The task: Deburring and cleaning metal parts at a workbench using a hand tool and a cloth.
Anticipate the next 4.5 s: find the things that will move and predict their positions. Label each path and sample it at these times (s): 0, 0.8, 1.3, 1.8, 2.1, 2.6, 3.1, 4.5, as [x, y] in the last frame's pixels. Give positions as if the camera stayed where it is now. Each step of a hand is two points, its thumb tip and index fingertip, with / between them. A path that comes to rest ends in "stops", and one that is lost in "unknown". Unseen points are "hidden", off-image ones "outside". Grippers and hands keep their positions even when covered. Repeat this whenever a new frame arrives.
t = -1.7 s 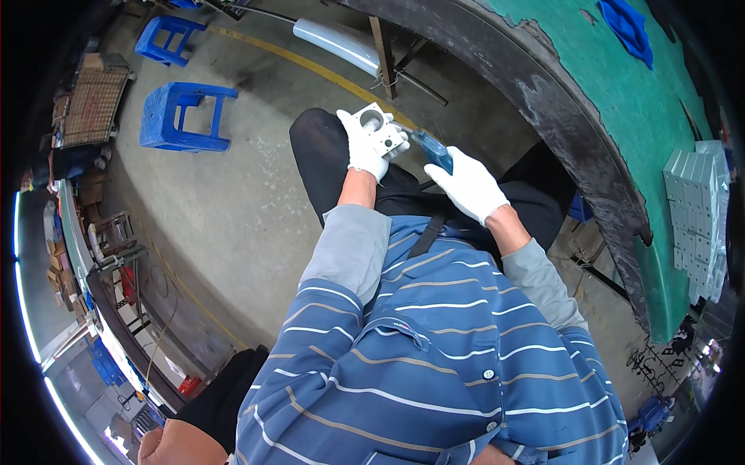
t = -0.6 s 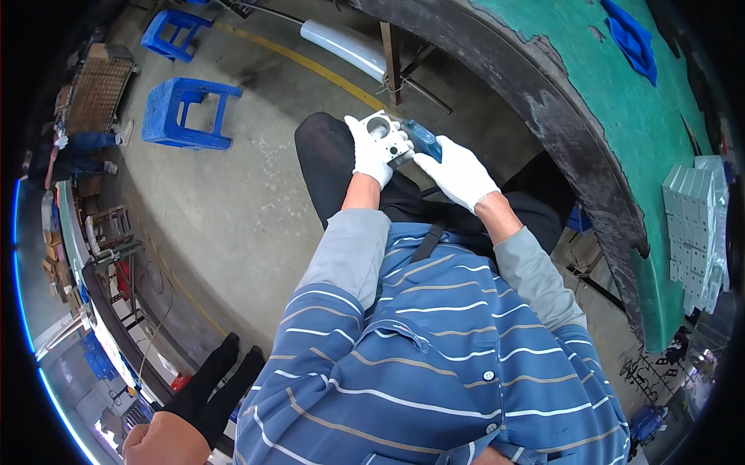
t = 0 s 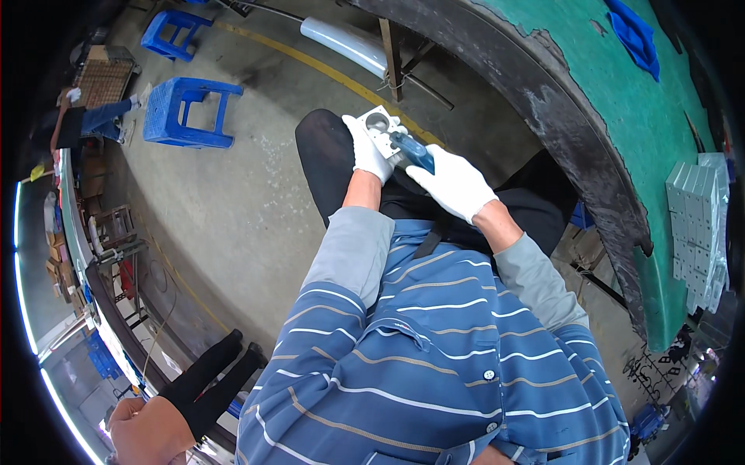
blue air blow gun: [416, 152] [438, 178] [437, 178] [430, 174] [429, 172] [426, 173] [429, 172] [459, 149]
aluminium block with bored holes: [382, 133] [384, 133] [383, 138] [388, 143] [390, 143] [390, 146] [392, 148] [394, 134]
left hand: [341, 119]/[393, 116] [346, 113]/[389, 116] [354, 111]/[388, 122] [365, 112]/[385, 128] [368, 111]/[386, 127] [368, 112]/[385, 127] [368, 111]/[387, 126] [409, 130]/[396, 111]
right hand: [412, 171]/[428, 167] [437, 196]/[447, 189] [436, 195]/[447, 188] [431, 189]/[444, 184] [431, 189]/[444, 185] [425, 191]/[440, 186] [430, 189]/[443, 183] [455, 167]/[463, 169]

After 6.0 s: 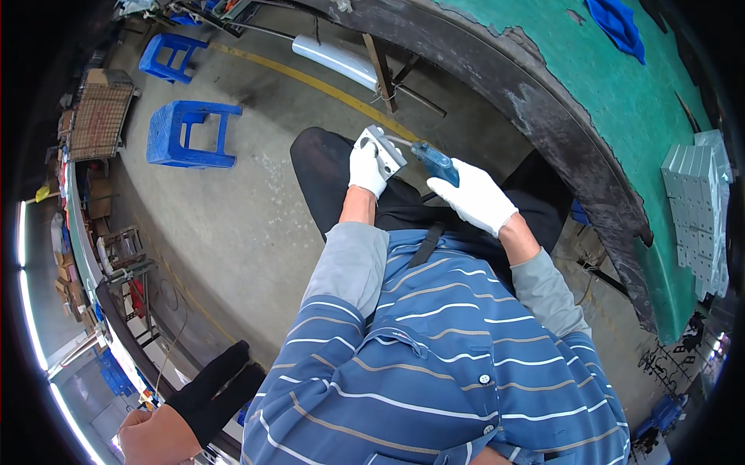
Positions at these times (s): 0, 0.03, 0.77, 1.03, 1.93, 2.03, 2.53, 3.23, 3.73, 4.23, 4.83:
blue air blow gun: [436, 163] [435, 164] [449, 184] [444, 179] [451, 187] [460, 190] [465, 187] [448, 191] stops
aluminium block with bored holes: [383, 151] [383, 152] [378, 146] [377, 146] [376, 137] [389, 146] [380, 142] [375, 145] [379, 145] [379, 144] [380, 151]
left hand: [374, 142]/[379, 130] [373, 142]/[379, 130] [371, 142]/[376, 134] [373, 144]/[378, 135] [371, 132]/[375, 121] [374, 135]/[379, 121] [367, 127]/[377, 121] [357, 125]/[377, 124] stops
right hand: [433, 179]/[445, 183] [432, 182]/[444, 184] [445, 200]/[452, 197] [439, 195]/[448, 191] [447, 204]/[456, 198] [454, 206]/[461, 198] [464, 206]/[469, 207] [447, 213]/[455, 205] [436, 208]/[446, 202] [438, 206]/[449, 201] [442, 204]/[452, 201]

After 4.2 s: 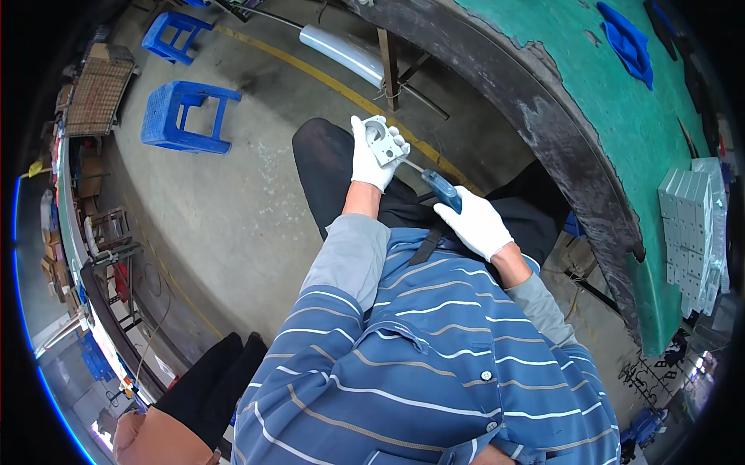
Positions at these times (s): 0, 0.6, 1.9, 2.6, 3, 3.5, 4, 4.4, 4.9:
blue air blow gun: [442, 191] [445, 194] [445, 181] [450, 183] [445, 193] [446, 169] [438, 169] [430, 171] [430, 159]
right hand: [440, 208]/[449, 203] [444, 205]/[453, 203] [441, 198]/[456, 200] [442, 201]/[457, 205] [444, 210]/[458, 209] [444, 185]/[458, 189] [436, 186]/[450, 190] [429, 189]/[444, 194] [427, 176]/[444, 182]

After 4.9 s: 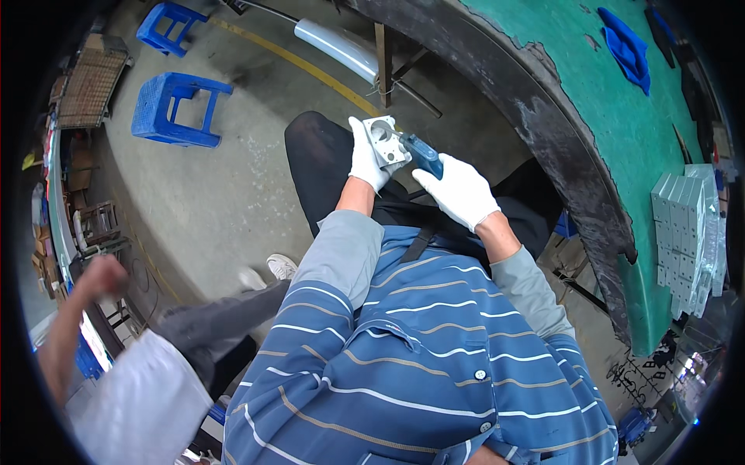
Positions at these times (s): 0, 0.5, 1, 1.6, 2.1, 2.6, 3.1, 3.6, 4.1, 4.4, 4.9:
blue air blow gun: [424, 156] [417, 151] [417, 166] [429, 146] [429, 144] [436, 148] [431, 156] [443, 153] [433, 146] [427, 170] [432, 161]
left hand: [351, 115]/[395, 120] [352, 116]/[396, 120] [346, 119]/[390, 119] [345, 117]/[386, 120] [350, 116]/[390, 121] [366, 120]/[398, 120] [365, 119]/[390, 120] [367, 118]/[391, 120] [359, 122]/[375, 120] [348, 125]/[381, 122] [355, 121]/[385, 123]
right hand: [420, 173]/[436, 179] [414, 166]/[429, 173] [415, 183]/[433, 186] [426, 163]/[440, 168] [428, 161]/[441, 165] [435, 163]/[439, 162] [436, 166]/[440, 165] [445, 167]/[450, 159] [429, 169]/[438, 166] [432, 177]/[445, 177] [430, 181]/[443, 182]

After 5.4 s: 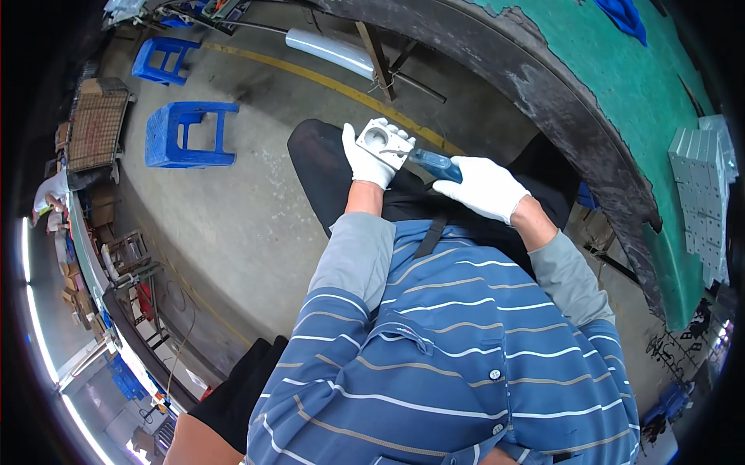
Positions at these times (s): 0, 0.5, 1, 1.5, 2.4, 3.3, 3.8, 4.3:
blue air blow gun: [438, 165] [438, 162] [442, 153] [445, 173] [459, 170] [462, 181] [508, 179] [493, 191]
aluminium block with bored holes: [383, 145] [383, 145] [384, 144] [383, 144] [384, 144] [381, 134] [388, 140] [386, 116]
left hand: [352, 125]/[381, 122] [345, 126]/[380, 120] [344, 127]/[380, 120] [340, 129]/[379, 120] [338, 128]/[381, 120] [392, 128]/[380, 114] [388, 138]/[380, 108] [366, 107]/[382, 89]
right hand: [442, 174]/[460, 173] [442, 181]/[458, 179] [444, 171]/[461, 171] [448, 189]/[466, 190] [459, 187]/[476, 189] [464, 203]/[475, 197] [498, 205]/[500, 197] [490, 219]/[486, 204]

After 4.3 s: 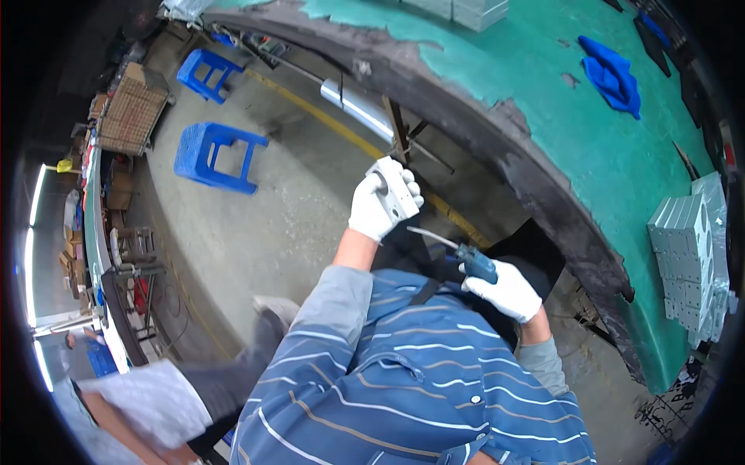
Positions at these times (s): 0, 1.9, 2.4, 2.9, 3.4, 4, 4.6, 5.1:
blue air blow gun: [476, 263] [481, 258] [472, 254] [484, 266] [485, 258] [458, 251] [446, 257] [439, 234]
aluminium block with bored holes: [393, 189] outside outside outside hidden hidden hidden hidden
aluminium block with bored holes: [697, 210] [697, 210] [697, 210] [691, 218] [477, 90] [373, 207] [389, 207] [391, 209]
left hand: [379, 178]/[395, 164] outside [685, 189]/[672, 160] [693, 210]/[681, 207] [479, 80]/[490, 74] [366, 196]/[375, 191] [384, 194]/[396, 190] [384, 197]/[394, 193]
right hand: [470, 287]/[470, 274] [481, 275]/[480, 276] [471, 268]/[473, 282] [471, 274]/[472, 283] [482, 279]/[482, 279] [454, 268]/[465, 263] [441, 271]/[454, 270] [433, 251]/[446, 248]

